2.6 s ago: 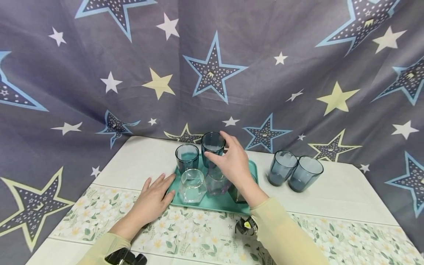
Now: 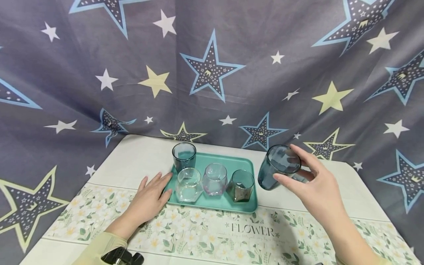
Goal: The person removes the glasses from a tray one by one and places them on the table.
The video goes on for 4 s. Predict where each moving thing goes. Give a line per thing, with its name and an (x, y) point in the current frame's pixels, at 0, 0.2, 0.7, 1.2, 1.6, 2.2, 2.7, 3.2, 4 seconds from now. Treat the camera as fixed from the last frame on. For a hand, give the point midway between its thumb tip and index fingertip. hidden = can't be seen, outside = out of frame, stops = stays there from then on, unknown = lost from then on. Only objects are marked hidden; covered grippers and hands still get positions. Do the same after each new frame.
tall blue glass: (278, 166) (286, 167) (310, 174) (328, 176) (333, 180) (334, 182) (328, 184) (329, 182) (328, 177)
right hand: (278, 159) (286, 159) (311, 165) (329, 166) (336, 169) (336, 170) (328, 173) (330, 170) (329, 166)

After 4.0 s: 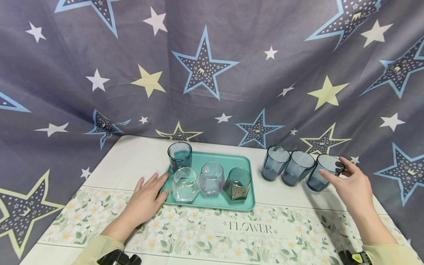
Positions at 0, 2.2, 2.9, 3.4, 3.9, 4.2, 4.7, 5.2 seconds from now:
right hand: (326, 162) (288, 141) (271, 141) (266, 140) (250, 138) (240, 138) (219, 137) (202, 141)

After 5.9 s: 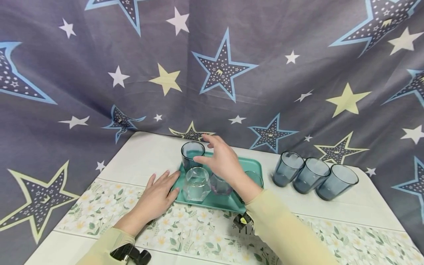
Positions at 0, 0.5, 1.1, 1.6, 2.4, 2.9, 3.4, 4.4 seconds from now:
tall blue glass: (193, 155) (193, 155) (193, 155) (194, 155) (213, 142) (231, 146) (246, 154) (247, 158)
right hand: (194, 146) (189, 149) (188, 150) (189, 149) (208, 135) (226, 140) (241, 147) (242, 151)

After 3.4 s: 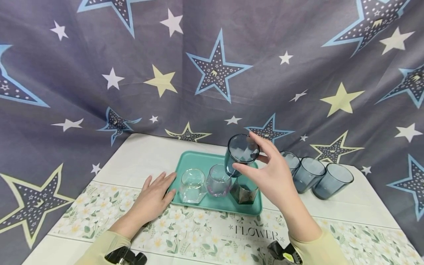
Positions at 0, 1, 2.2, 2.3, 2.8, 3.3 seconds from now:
tall blue glass: (240, 155) (241, 158) (253, 165) (252, 165) (255, 165) (270, 162)
right hand: (236, 148) (237, 152) (248, 158) (248, 158) (251, 157) (265, 154)

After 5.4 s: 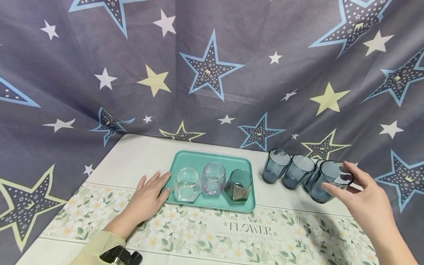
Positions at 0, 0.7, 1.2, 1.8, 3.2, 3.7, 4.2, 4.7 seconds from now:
tall blue glass: (331, 181) (340, 185) (348, 189) (352, 189) (344, 182) stops
right hand: (329, 170) (342, 172) (352, 179) (355, 179) (348, 172) stops

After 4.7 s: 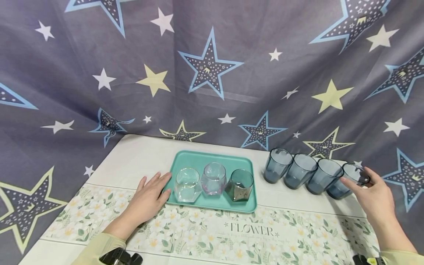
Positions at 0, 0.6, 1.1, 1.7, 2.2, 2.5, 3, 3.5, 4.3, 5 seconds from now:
right hand: (350, 171) (351, 169) (354, 170) (354, 170) (356, 169) (360, 165) (323, 153) (271, 158) (239, 173) (237, 176)

